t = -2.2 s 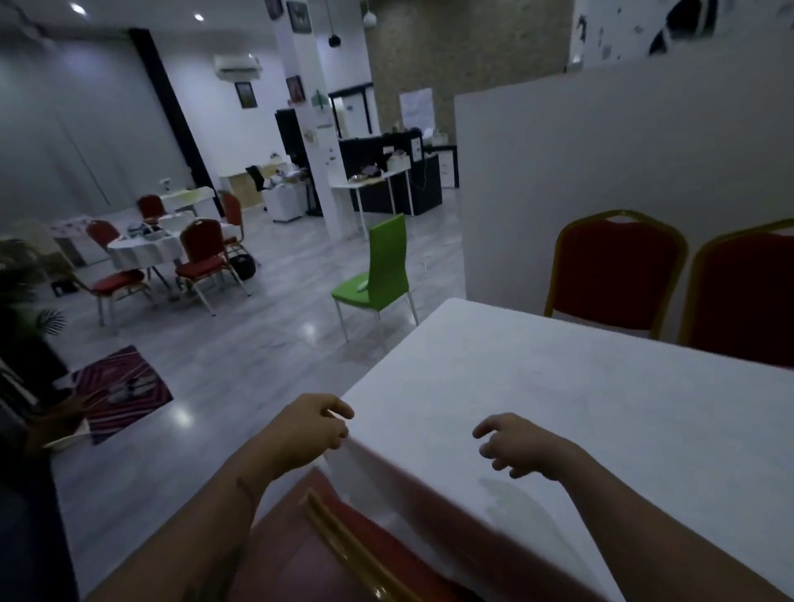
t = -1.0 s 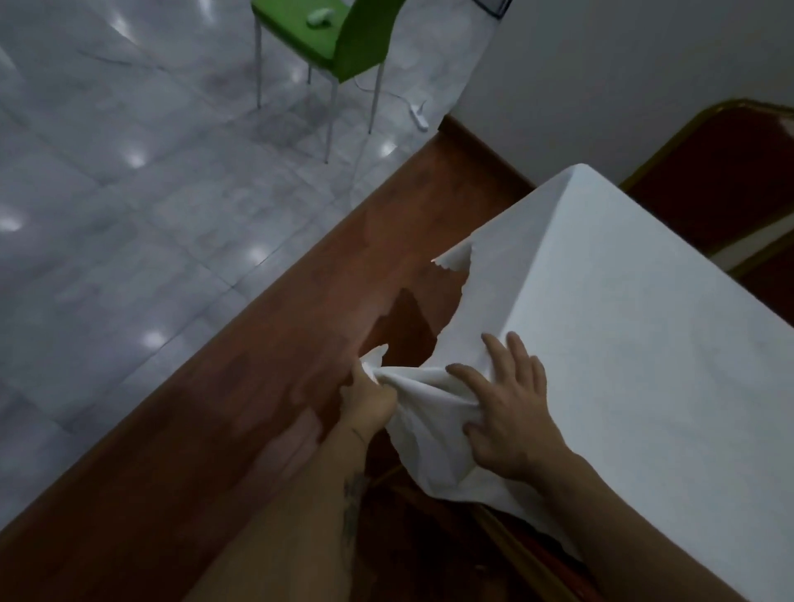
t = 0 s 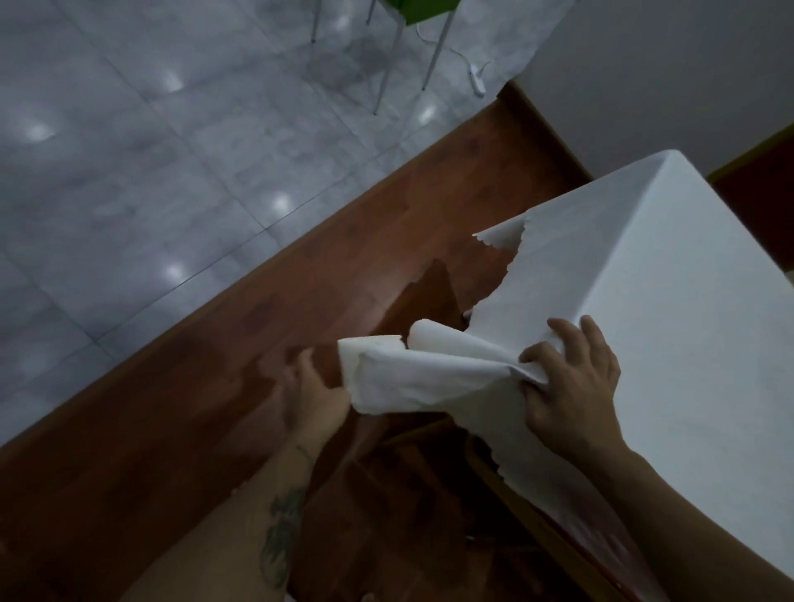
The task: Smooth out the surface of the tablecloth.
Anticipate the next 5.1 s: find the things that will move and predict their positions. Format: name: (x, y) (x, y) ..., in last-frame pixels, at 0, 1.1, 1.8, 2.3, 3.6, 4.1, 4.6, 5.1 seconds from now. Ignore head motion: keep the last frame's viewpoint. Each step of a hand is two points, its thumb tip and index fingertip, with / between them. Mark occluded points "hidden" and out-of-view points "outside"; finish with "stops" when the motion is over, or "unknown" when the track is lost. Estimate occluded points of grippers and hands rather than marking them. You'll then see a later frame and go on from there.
white tablecloth: (645, 348) (645, 343) (632, 327) (646, 329) (583, 311) (601, 308) (650, 317) (648, 336)
left hand: (343, 388)/(306, 352) (366, 405)/(357, 409) (248, 316)/(252, 323) (265, 359)/(265, 324) (243, 372)/(251, 348) (213, 365)/(222, 346) (374, 355)/(371, 352) (382, 280)/(399, 271)
right hand: (520, 389)/(523, 364) (518, 392)/(524, 383) (499, 386)/(505, 354) (438, 371)/(445, 361) (470, 366)/(457, 363) (460, 365)/(453, 364) (480, 382)/(477, 362) (467, 339)/(477, 309)

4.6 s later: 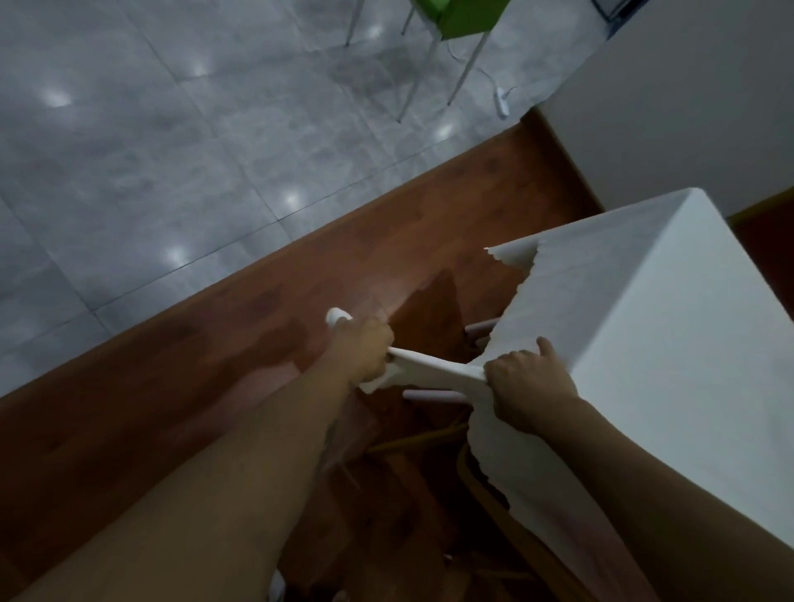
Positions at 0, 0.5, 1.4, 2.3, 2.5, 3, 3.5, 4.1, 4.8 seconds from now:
white tablecloth: (658, 354) (653, 372) (653, 372) (709, 442) (716, 453) (704, 431) (696, 423) (673, 408) (706, 439)
left hand: (383, 354)/(380, 351) (407, 276)/(422, 271) (695, 127)/(685, 145) (650, 218)/(672, 213) (650, 224)/(654, 229) (657, 187)/(655, 194) (596, 199)/(600, 187) (579, 175)/(576, 179) (593, 197)/(586, 201)
right hand: (490, 394)/(488, 374) (486, 347)/(496, 319) (756, 196)/(760, 186) (687, 185)/(711, 191) (688, 183)/(707, 191) (680, 189)/(695, 203) (666, 196)/(675, 195) (645, 187)/(649, 187) (653, 197)/(654, 204)

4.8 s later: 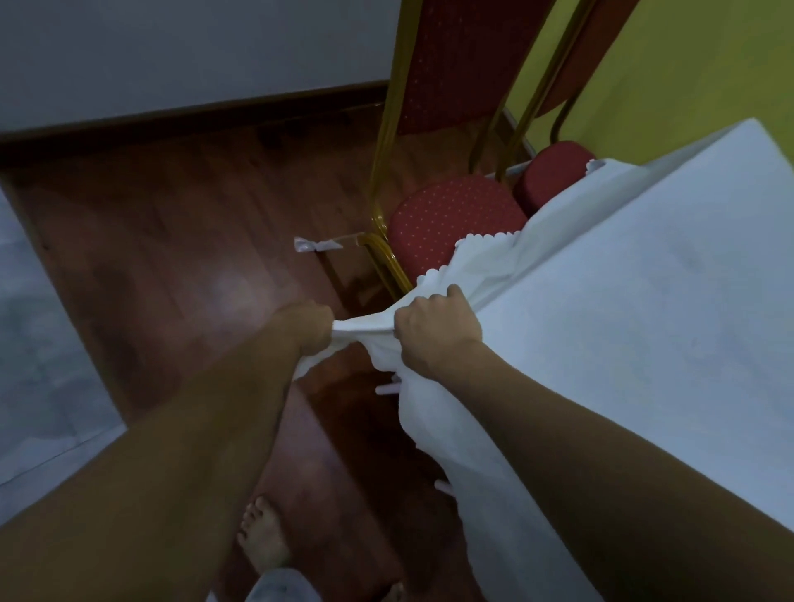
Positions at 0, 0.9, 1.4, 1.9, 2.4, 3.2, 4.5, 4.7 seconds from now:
white tablecloth: (627, 329) (702, 423) (720, 430) (703, 395) (679, 391) (699, 401) (718, 388) (707, 383)
left hand: (325, 334)/(322, 335) (439, 359)/(432, 344) (616, 469)/(625, 411) (631, 487)/(631, 420) (623, 477)/(623, 415) (676, 465)/(647, 416) (675, 446)/(657, 395) (677, 449)/(659, 396)
right hand: (405, 335)/(410, 325) (588, 551)/(609, 492) outside outside outside outside/(768, 567) (733, 515)/(730, 460) (764, 517)/(767, 468)

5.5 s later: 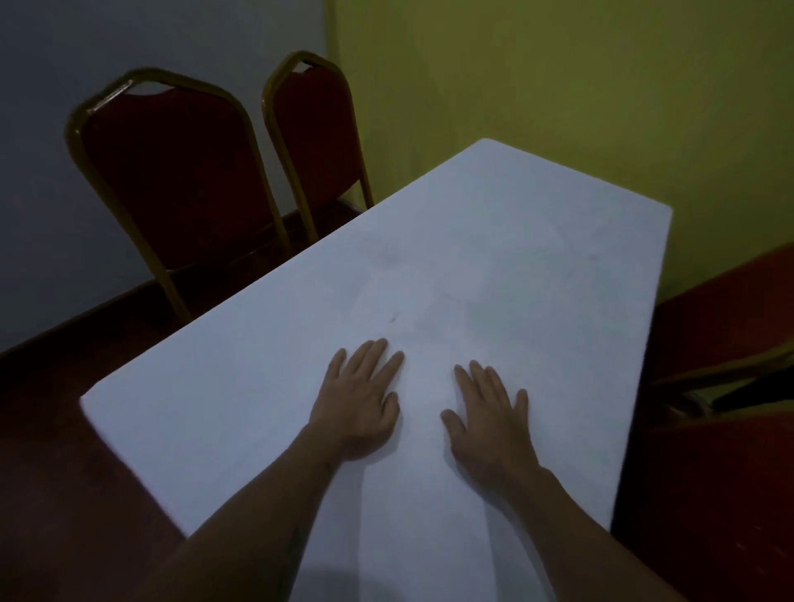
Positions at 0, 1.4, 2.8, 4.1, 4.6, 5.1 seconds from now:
white tablecloth: (416, 341) (423, 332) (462, 312) (467, 287) (486, 288) (491, 282)
left hand: (395, 392)/(398, 349) (330, 317)/(308, 292) (400, 315)/(366, 296) (470, 282)/(446, 268) stops
right hand: (450, 408)/(459, 365) (555, 397)/(571, 367) (497, 325)/(496, 291) (498, 299)/(490, 272) (593, 265)/(589, 246) (530, 280)/(522, 254)

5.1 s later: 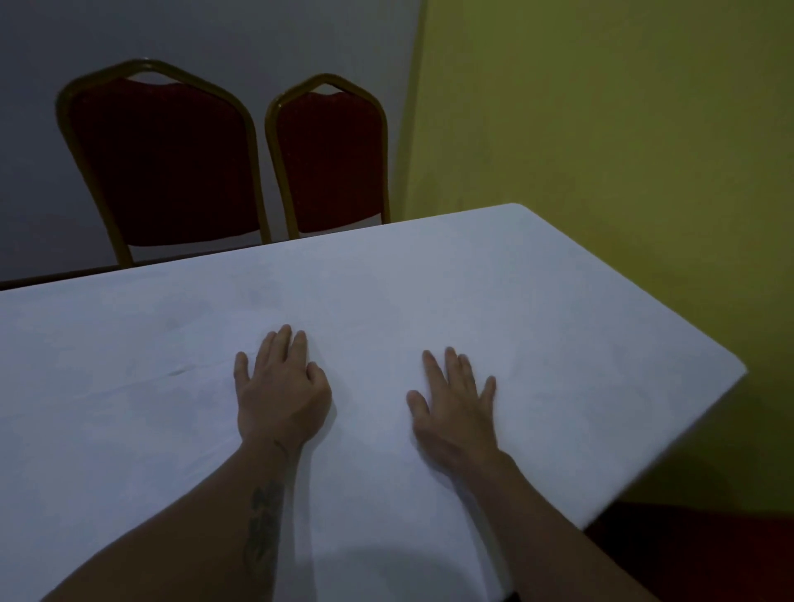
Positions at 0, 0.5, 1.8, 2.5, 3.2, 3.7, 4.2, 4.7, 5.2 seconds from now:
white tablecloth: (354, 372) (350, 379) (472, 347) (414, 354) (411, 357) (397, 358) (401, 363) (413, 357) (469, 355)
left hand: (309, 360)/(298, 327) (314, 365)/(311, 331) (442, 339)/(411, 316) (378, 355)/(355, 346) (388, 362)/(348, 354) (377, 365)/(340, 356) (379, 365)/(342, 356) (382, 364)/(342, 358) (404, 355)/(358, 355)
right hand: (414, 390)/(429, 349) (598, 433)/(626, 414) (658, 351)/(664, 330) (472, 416)/(437, 381) (497, 258)/(477, 243) (402, 339)/(367, 317) (459, 233)/(448, 221) (441, 313)/(420, 287) (550, 316)/(535, 290)

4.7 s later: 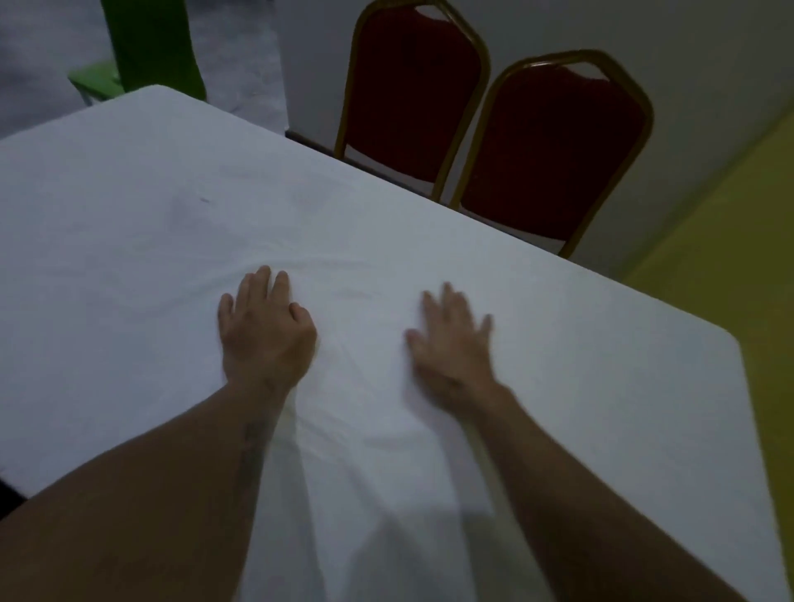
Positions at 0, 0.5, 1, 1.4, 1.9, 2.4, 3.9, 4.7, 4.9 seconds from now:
white tablecloth: (341, 335) (380, 385) (351, 402) (366, 405) (351, 403) (362, 409) (432, 367) (406, 391) (353, 387)
left hand: (294, 304)/(280, 273) (314, 316)/(291, 282) (332, 375)/(329, 331) (349, 399)/(350, 351) (342, 405)/(346, 356) (400, 391)/(397, 345) (430, 347)/(399, 308) (441, 363)/(409, 318) (415, 387)/(415, 343)
right hand: (416, 331)/(434, 294) (539, 469)/(570, 428) outside/(686, 590) (391, 503)/(437, 447) outside (501, 547)/(533, 478) (581, 320)/(583, 289) (613, 432)/(633, 400) (577, 457)/(611, 430)

